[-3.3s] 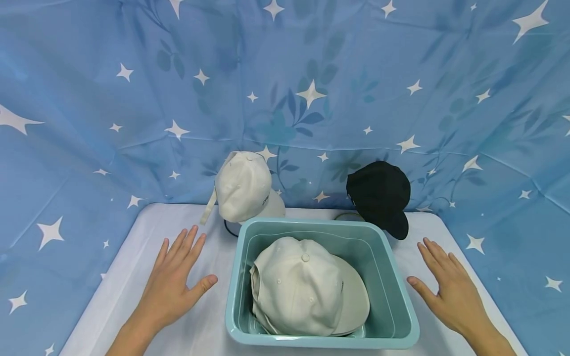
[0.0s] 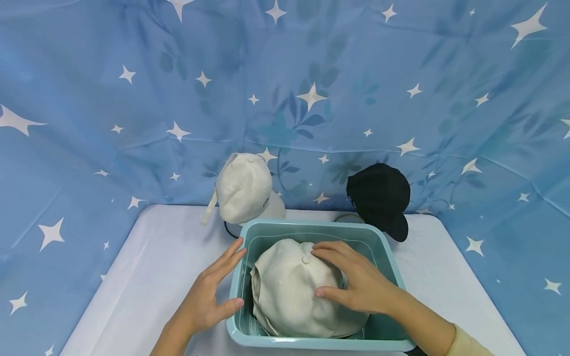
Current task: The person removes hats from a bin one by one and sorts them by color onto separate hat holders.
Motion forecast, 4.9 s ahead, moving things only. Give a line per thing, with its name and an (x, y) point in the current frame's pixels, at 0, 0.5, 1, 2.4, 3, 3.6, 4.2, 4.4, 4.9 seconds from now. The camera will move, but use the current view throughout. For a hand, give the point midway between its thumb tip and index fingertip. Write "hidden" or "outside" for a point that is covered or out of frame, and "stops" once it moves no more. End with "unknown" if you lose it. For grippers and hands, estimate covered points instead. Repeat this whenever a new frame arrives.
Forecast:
white baseball cap: (302, 289) (302, 289) (303, 289) (309, 286) (319, 281) (321, 266) (321, 244) (317, 233) (299, 208)
right hand: (316, 273) (318, 274) (321, 274) (335, 264) (349, 248) (351, 230) (351, 206) (348, 196) (325, 171)

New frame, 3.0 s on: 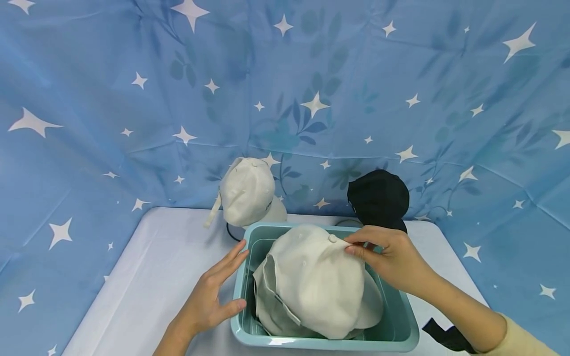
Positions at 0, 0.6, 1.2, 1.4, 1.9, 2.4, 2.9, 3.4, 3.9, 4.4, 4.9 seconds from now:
white baseball cap: (322, 281) (325, 266) (324, 244) (321, 234) (303, 210) (288, 180) (273, 166) (260, 171) (251, 177) (247, 185) (245, 190)
right hand: (351, 250) (353, 231) (353, 208) (351, 199) (329, 175) (313, 146) (299, 133) (283, 140) (269, 149) (262, 158) (262, 164)

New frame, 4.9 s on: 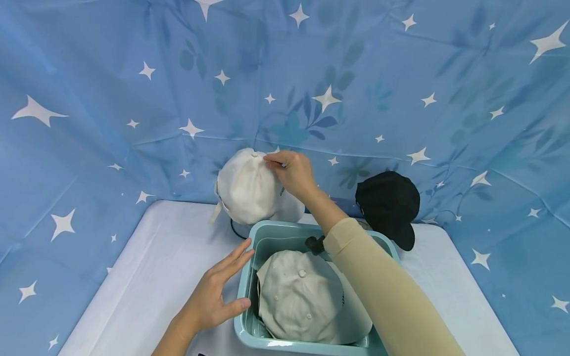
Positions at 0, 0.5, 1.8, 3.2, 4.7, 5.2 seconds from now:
right hand: (270, 161) (273, 162) (307, 179) (329, 241) (318, 283) (318, 281)

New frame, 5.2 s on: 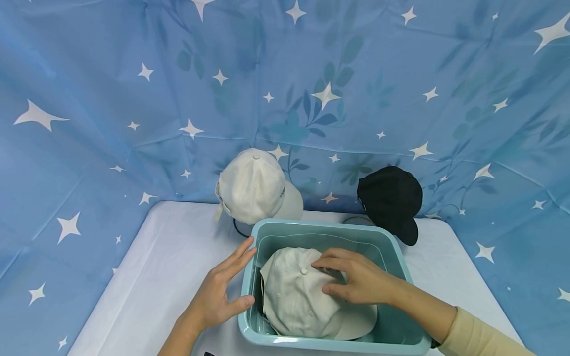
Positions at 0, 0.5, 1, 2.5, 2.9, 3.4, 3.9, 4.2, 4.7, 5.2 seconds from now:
white baseball cap: (310, 293) (310, 293) (311, 292) (321, 283) (324, 280) (329, 269) (328, 255) (326, 241) (322, 207) (315, 175)
right hand: (320, 280) (325, 281) (329, 280) (350, 263) (356, 258) (361, 246) (360, 231) (357, 217) (356, 183) (350, 149)

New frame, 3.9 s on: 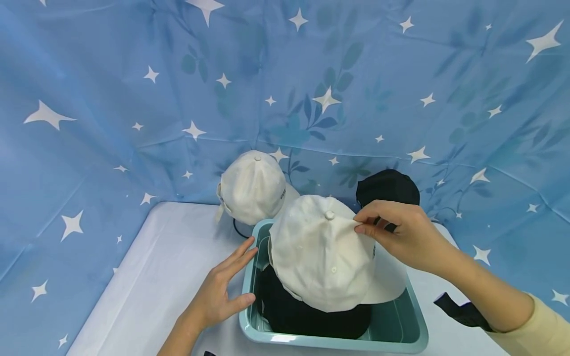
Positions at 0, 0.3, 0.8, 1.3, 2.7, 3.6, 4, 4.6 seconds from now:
white baseball cap: (329, 253) (327, 240) (322, 207) (316, 176) (260, 163) (258, 174) (256, 180) (256, 183)
right hand: (359, 230) (357, 217) (356, 184) (350, 151) (290, 140) (282, 152) (282, 159) (282, 168)

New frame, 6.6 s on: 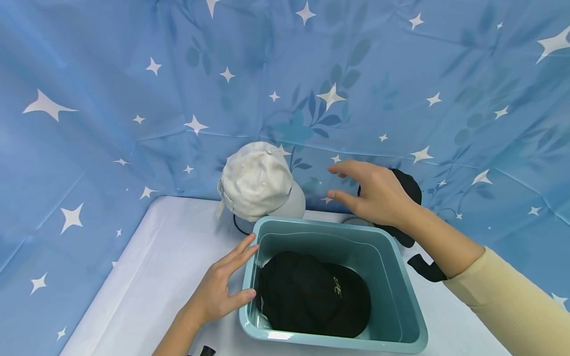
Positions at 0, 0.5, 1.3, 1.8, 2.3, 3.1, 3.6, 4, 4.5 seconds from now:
right hand: (334, 183) (335, 210) (344, 244) (342, 259) (330, 267) (319, 276) (316, 283) stops

